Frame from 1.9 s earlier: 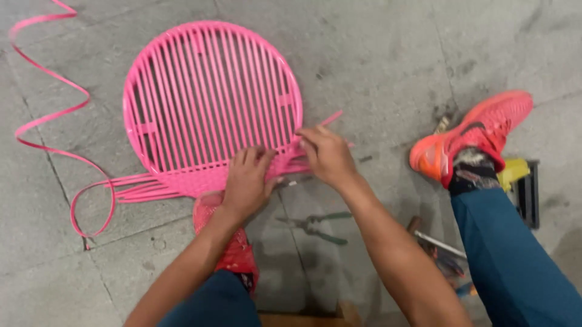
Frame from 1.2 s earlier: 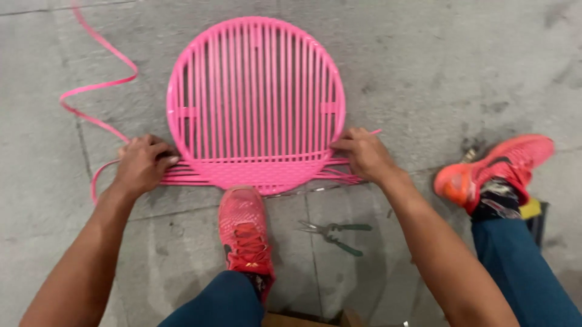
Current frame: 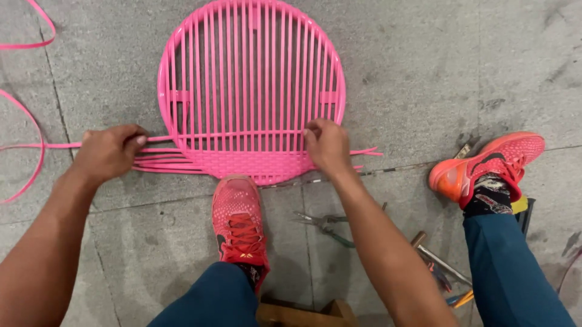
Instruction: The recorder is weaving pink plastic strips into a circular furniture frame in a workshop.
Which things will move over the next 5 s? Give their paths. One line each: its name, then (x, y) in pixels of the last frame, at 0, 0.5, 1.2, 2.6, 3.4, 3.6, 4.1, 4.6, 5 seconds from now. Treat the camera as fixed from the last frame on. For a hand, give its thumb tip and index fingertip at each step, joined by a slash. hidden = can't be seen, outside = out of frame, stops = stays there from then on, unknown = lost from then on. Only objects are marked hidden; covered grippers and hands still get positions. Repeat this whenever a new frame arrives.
long pink plastic strip: (64, 145) (69, 148) (76, 132) (61, 99) (78, 136) (80, 132) (81, 127) (85, 94) (84, 94)
left hand: (143, 140)/(143, 135) (146, 142)/(147, 136) (151, 137)/(151, 129) (147, 136)/(151, 129) (272, 178)/(275, 144) (275, 173)/(277, 145) (274, 168)/(279, 141) (244, 149)/(249, 136) (179, 141)/(194, 128)
right hand: (305, 130)/(307, 127) (309, 134)/(328, 123) (316, 130)/(328, 116) (328, 130)/(317, 120) (302, 143)/(292, 139) (308, 145)/(294, 141) (308, 143)/(296, 141) (280, 141)/(271, 130) (226, 165)/(214, 133)

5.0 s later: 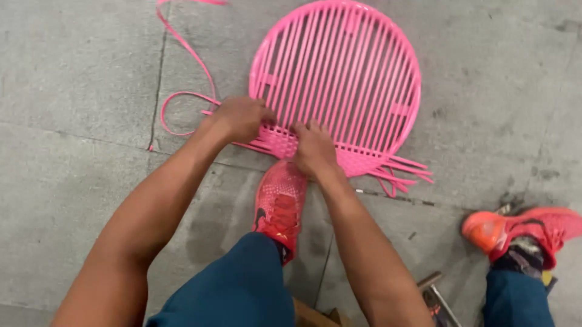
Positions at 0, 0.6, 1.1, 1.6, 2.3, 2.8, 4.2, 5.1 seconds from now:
long pink plastic strip: (198, 60) (193, 60) (187, 68) (91, 63) (102, 77) (121, 85) (62, 36) (130, 22)
green-handled snips: (352, 236) (352, 236) (349, 241) (345, 233) (211, 180) (256, 185) (344, 259) (344, 259)
left hand: (256, 124)/(271, 117) (252, 137)/(264, 135) (244, 141)/(263, 135) (182, 145)/(174, 127) (142, 151)/(144, 145) (163, 164)/(156, 160) (197, 153)/(198, 147) (219, 118)/(218, 106)
right hand: (289, 158)/(289, 126) (356, 227)/(360, 209) (350, 258)/(359, 231) (340, 245)/(344, 232) (203, 179)/(201, 185) (246, 193)/(250, 190) (286, 151)/(287, 148) (277, 98)/(289, 104)

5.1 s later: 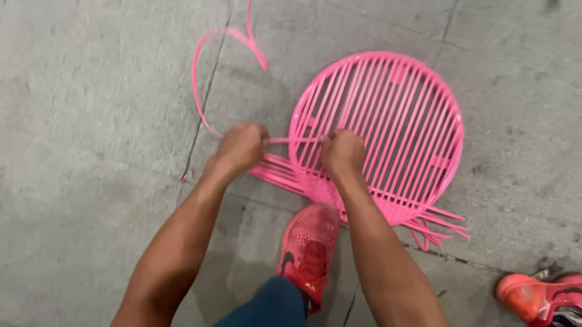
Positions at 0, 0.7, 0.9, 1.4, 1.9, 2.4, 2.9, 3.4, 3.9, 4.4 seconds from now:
long pink plastic strip: (196, 59) (196, 63) (206, 57) (214, 61) (221, 58) (222, 62) (211, 63) (221, 70) (229, 67) (229, 75)
left hand: (263, 149)/(263, 137) (264, 133)/(262, 132) (274, 131)/(272, 129) (269, 132)/(267, 128) (263, 131)/(262, 127) (259, 128)/(257, 123) (247, 131)/(240, 126) (245, 139)/(245, 137) (253, 139)/(248, 136) (261, 146)/(264, 144)
right hand: (321, 135)/(331, 140) (348, 153)/(373, 144) (354, 156)/(381, 144) (372, 167)/(400, 155) (391, 171)/(421, 161) (404, 173)/(438, 164) (427, 168)/(427, 165) (456, 204)/(458, 201) (322, 152)/(309, 143) (300, 163)/(285, 149)

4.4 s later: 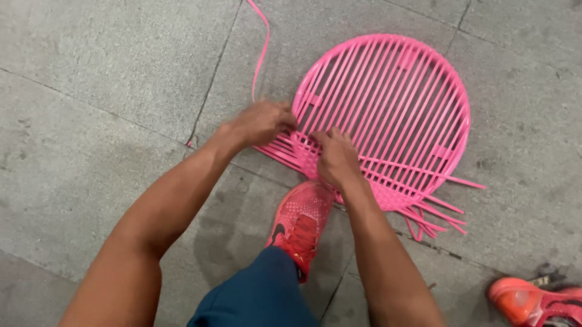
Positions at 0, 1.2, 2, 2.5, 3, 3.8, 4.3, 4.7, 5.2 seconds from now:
long pink plastic strip: (264, 55) (290, 56) (299, 57) (309, 55) (306, 56) (290, 57) (277, 83) (271, 82) (289, 64)
left hand: (289, 129)/(292, 127) (332, 176)/(353, 152) (330, 164)/(345, 162) (385, 216)/(408, 179) (380, 202)/(395, 171) (377, 202)/(388, 173) (360, 144)/(360, 142) (348, 145)/(339, 145) (326, 149)/(326, 149)
right hand: (326, 148)/(311, 133) (378, 164)/(371, 154) (370, 176)/(358, 170) (432, 175)/(423, 164) (418, 183)/(409, 179) (406, 184)/(400, 183) (402, 174)/(385, 162) (390, 172)/(371, 161) (391, 278)/(393, 259)

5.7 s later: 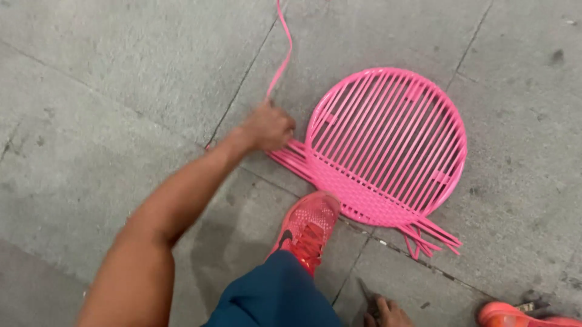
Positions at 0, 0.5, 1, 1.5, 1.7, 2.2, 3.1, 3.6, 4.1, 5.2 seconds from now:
long pink plastic strip: (286, 62) (267, 59) (259, 64) (268, 63) (264, 47) (270, 37) (381, 17) (389, 103) (406, 102) (383, 107)
green-handled snips: (372, 303) (304, 197) (269, 155) (353, 250) (358, 261) stops
left hand: (288, 132)/(287, 130) (249, 121)/(246, 125) (246, 122)/(244, 124) (288, 119)/(290, 117) (303, 109)/(300, 110) (311, 110)/(311, 106) (389, 203)/(386, 195) (355, 210)/(354, 199) (378, 233)/(383, 224) (401, 179)/(411, 174)
right hand: (368, 318)/(380, 294) (299, 199)/(301, 189) (261, 157)/(259, 162) (349, 252)/(358, 244) (334, 193)/(342, 190) (316, 132)/(319, 126) (470, 221)/(463, 214) (536, 177)/(487, 168) (482, 236)/(467, 222) (413, 223)/(381, 206)

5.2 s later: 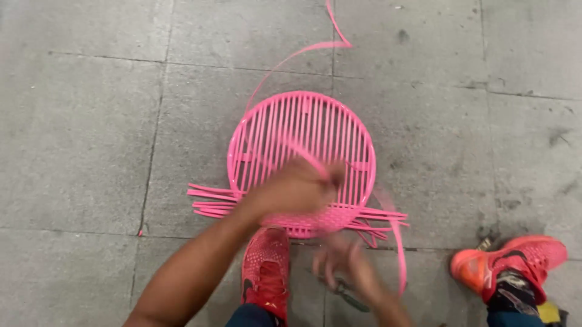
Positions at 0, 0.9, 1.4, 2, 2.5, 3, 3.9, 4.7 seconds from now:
long pink plastic strip: (296, 147) (305, 84) (332, 125) (298, 167) (336, 258) (287, 120) (145, 253) (104, 196)
left hand: (330, 201)/(337, 193) (308, 263)/(311, 257) (333, 222)/(338, 218) (267, 183)/(270, 184) (329, 214)/(319, 210) (302, 213)/(295, 222) (118, 207)/(135, 197) (225, 174)/(223, 172)
right hand: (360, 231)/(332, 228) (359, 221)/(356, 216) (340, 240)/(339, 246) (464, 244)/(474, 251) (353, 269)/(348, 258) (332, 226)/(322, 232) (343, 233)/(340, 227) (244, 165)/(249, 169)

